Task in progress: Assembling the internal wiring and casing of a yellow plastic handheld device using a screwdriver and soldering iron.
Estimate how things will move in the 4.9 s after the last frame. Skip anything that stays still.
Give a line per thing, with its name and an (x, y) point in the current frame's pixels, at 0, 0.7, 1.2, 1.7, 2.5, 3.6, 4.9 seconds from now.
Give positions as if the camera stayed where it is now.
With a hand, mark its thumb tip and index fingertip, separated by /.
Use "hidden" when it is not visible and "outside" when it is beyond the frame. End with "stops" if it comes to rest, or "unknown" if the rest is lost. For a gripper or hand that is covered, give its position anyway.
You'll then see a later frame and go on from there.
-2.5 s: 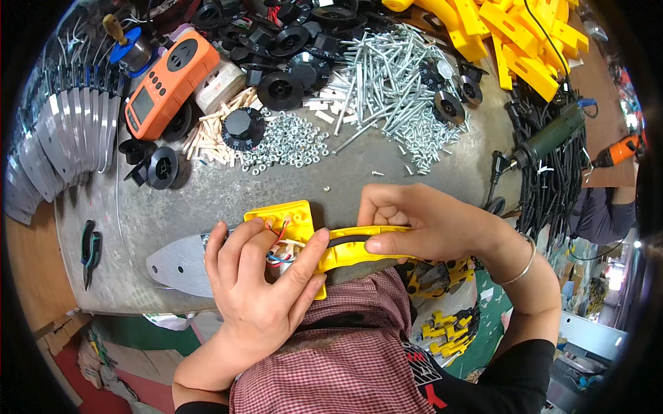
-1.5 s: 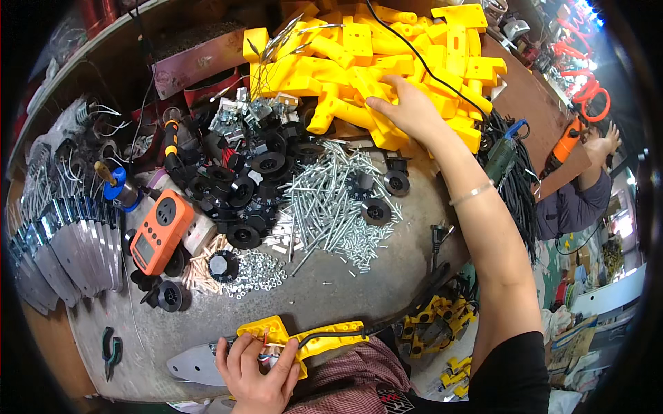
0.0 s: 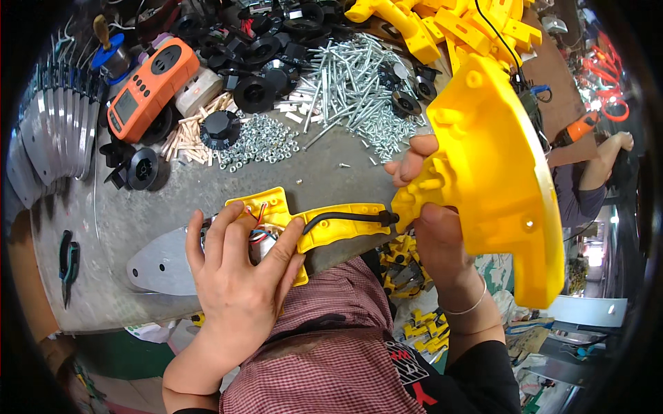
yellow device body with metal heating plate and cord: (267, 230) (231, 248) (232, 250) (236, 258) (299, 318) (238, 263) (244, 275)
yellow plastic casing cover: (485, 181) (290, 234) (274, 246) (281, 245) (291, 296) (255, 240) (269, 259)
left hand: (289, 260)/(296, 224) (249, 289)/(215, 213) (253, 296)/(254, 245) (256, 303)/(244, 255) (300, 350)/(245, 294) (271, 305)/(235, 269) (328, 177)/(341, 163)
right hand: (427, 201)/(418, 139) (337, 240)/(316, 191) (323, 248)/(308, 204) (314, 250)/(340, 209) (340, 292)/(368, 249) (274, 199)/(340, 204) (385, 168)/(389, 149)

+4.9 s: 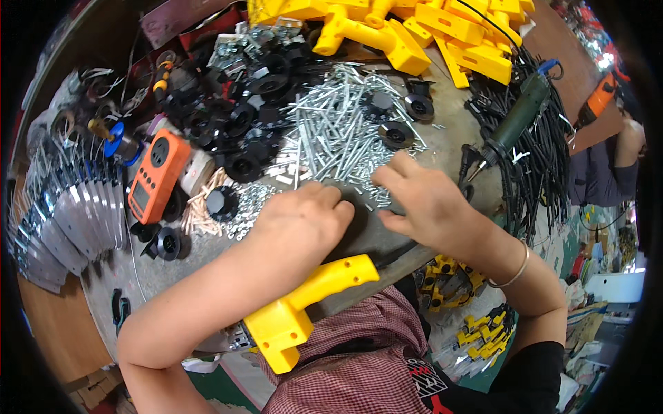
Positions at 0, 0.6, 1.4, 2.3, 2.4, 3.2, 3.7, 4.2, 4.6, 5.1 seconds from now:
small silver screw: hidden (366, 191) (271, 266) hidden hidden hidden hidden hidden hidden hidden
small silver screw: hidden hidden hidden hidden hidden hidden hidden hidden (370, 189) (351, 251)
left hand: (328, 229)/(336, 215) (237, 284)/(240, 275) (233, 288)/(226, 264) (292, 231)/(298, 216) (317, 221)/(324, 209) (280, 226)/(287, 209) (271, 359)/(266, 347) (279, 361)/(266, 342) (265, 340)/(254, 329) (286, 249)/(283, 238)
right hand: (387, 208)/(387, 187) (361, 200)/(351, 196) (275, 273)/(281, 258) (405, 208)/(396, 203) (393, 217)/(389, 209) (370, 283)/(370, 277) (370, 284)/(371, 277) (369, 269)/(373, 242) (376, 192)/(374, 182) (372, 174)/(377, 169)

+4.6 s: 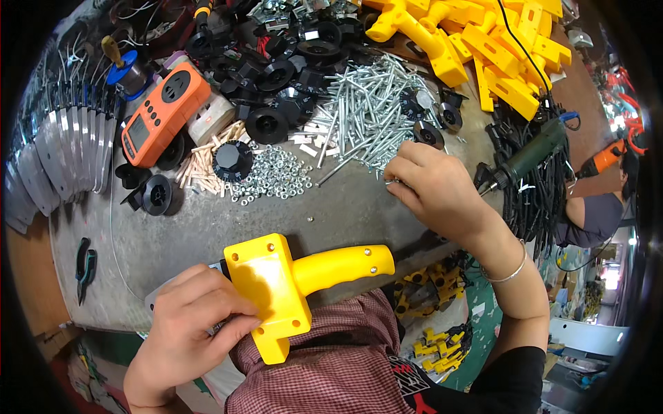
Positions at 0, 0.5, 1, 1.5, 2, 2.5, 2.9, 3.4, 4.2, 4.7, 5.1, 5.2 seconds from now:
yellow device body with metal heating plate and cord: (254, 285) (254, 285) (254, 285) (254, 285) (254, 285) (254, 285) (255, 310) (266, 316) (253, 308) (268, 309) (248, 284) (233, 289)
yellow plastic casing cover: (269, 290) (269, 290) (269, 290) (269, 290) (269, 290) (269, 290) (285, 302) (299, 309) (281, 297) (279, 301) (260, 284) (248, 287)
long steel bolt: hidden hidden hidden (197, 210) (211, 226) (286, 224) hidden hidden hidden hidden hidden hidden
long steel bolt: hidden hidden hidden hidden hidden (336, 292) (352, 304) (338, 302) hidden hidden hidden hidden
small silver screw: (392, 181) (370, 240) (333, 323) hidden hidden hidden hidden hidden hidden hidden hidden hidden
left hand: (257, 326)/(248, 312) (300, 226)/(302, 213) (322, 169)/(320, 158) (192, 213)/(191, 202) (208, 228)/(213, 212) (280, 220)/(294, 185) (341, 250)/(357, 230) (353, 262)/(353, 251) (305, 265)/(306, 250) (279, 284)/(283, 244) (262, 303)/(234, 234) (248, 321)/(210, 252)
right hand: (395, 186)/(397, 175) (396, 167)/(403, 163) (340, 323)/(333, 315) (324, 337)/(312, 326) (328, 154)/(317, 145) (367, 288)/(360, 277) (375, 307)/(392, 285) (340, 306)/(355, 295) (297, 321)/(305, 296) (289, 320)/(301, 296) (448, 239)/(459, 228) (508, 193)/(522, 185)

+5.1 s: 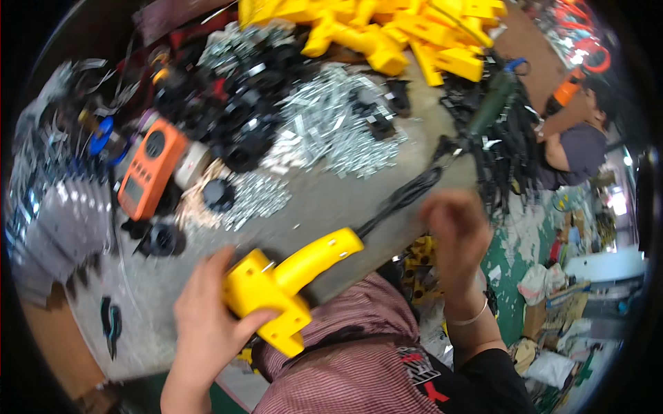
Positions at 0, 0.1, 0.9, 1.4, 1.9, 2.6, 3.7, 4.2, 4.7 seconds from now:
yellow device body with metal heating plate and cord: (259, 300) (246, 309) (251, 302) (263, 304) (269, 304) (273, 299) (292, 279) (300, 303) (293, 277)
yellow plastic casing cover: (269, 297) (260, 304) (269, 289) (279, 289) (281, 288) (281, 285) (276, 281) (265, 301) (267, 290)
dark green electric screwdriver: (490, 106) (490, 106) (494, 199) (428, 256) (413, 260) (407, 238) (229, 366) (201, 352) (334, 384)
left hand: (274, 312)/(235, 257) (266, 332)/(219, 279) (274, 314)/(229, 257) (277, 314)/(233, 257) (279, 318)/(236, 258) (275, 314)/(236, 254) (280, 301)/(242, 257) (285, 302)/(244, 255) (277, 301)/(233, 268)
right hand: (424, 214)/(431, 201) (476, 156)/(488, 144) (557, 193)/(498, 92) (510, 322)/(475, 210) (478, 345)/(449, 247) (477, 322)/(437, 217) outside/(220, 390) outside/(170, 363) outside/(388, 392)

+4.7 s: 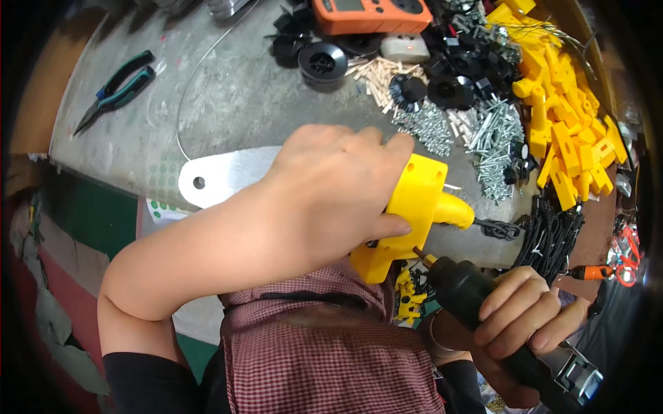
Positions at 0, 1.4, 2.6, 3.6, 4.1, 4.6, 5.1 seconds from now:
yellow device body with metal heating plate and cord: (396, 212) (389, 210) (393, 222) (394, 223) (410, 210) stops
yellow plastic casing cover: (414, 207) (412, 200) (422, 226) (422, 227) (433, 221) stops
dark green electric screwdriver: (508, 326) (490, 344) (514, 245) (512, 243) (509, 235) (507, 233) (511, 228)
small steel nut: hidden hidden hidden hidden hidden (358, 141) (372, 161)
left hand: (393, 223)/(390, 159) (389, 227)/(390, 154) (366, 266)/(382, 181) (371, 268)/(383, 185) (372, 217)/(394, 161) (319, 137)/(352, 137) (325, 144)/(335, 134)
right hand: outside/(541, 338) (520, 392)/(531, 368) (549, 253)/(544, 231) (543, 247)/(535, 228) (542, 238)/(533, 217) (542, 237)/(534, 213) (544, 234)/(538, 210)

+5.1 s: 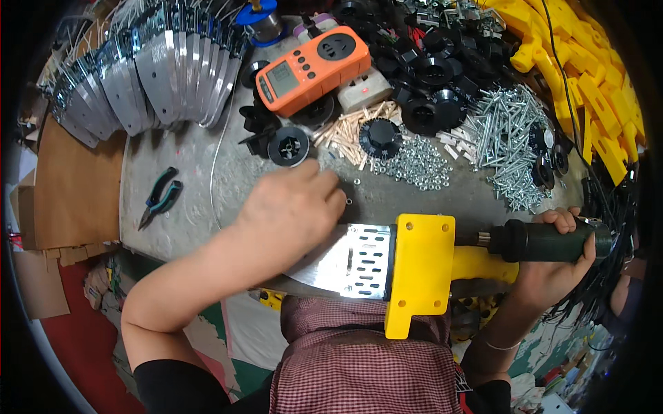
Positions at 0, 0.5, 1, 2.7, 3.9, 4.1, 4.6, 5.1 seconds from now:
yellow device body with metal heating plate and cord: (392, 264) (390, 268) (388, 267) (377, 255) (376, 267) (375, 267) (367, 263) (360, 257)
yellow plastic casing cover: (424, 266) (424, 266) (424, 266) (424, 266) (424, 266) (424, 266) (408, 262) (397, 257)
dark green electric screwdriver: (549, 241) (551, 246) (548, 250) (547, 277) (532, 286) (531, 289) (523, 293) (619, 228)
small steel nut: (362, 221) (377, 239) (382, 243) hidden hidden hidden hidden hidden
left hand: (320, 214)/(323, 206) (368, 246)/(367, 243) (368, 252)/(369, 240) (343, 263)/(343, 260) (357, 300)/(352, 298) (359, 299)/(358, 293) (352, 301)/(354, 297) (314, 284)/(318, 228)
right hand: (589, 239)/(578, 211) (591, 239)/(577, 216) (590, 237)/(574, 219) (591, 269)/(579, 244) (576, 282)/(566, 264) (576, 282)/(564, 264) (573, 286)/(560, 272) (618, 238)/(624, 219)

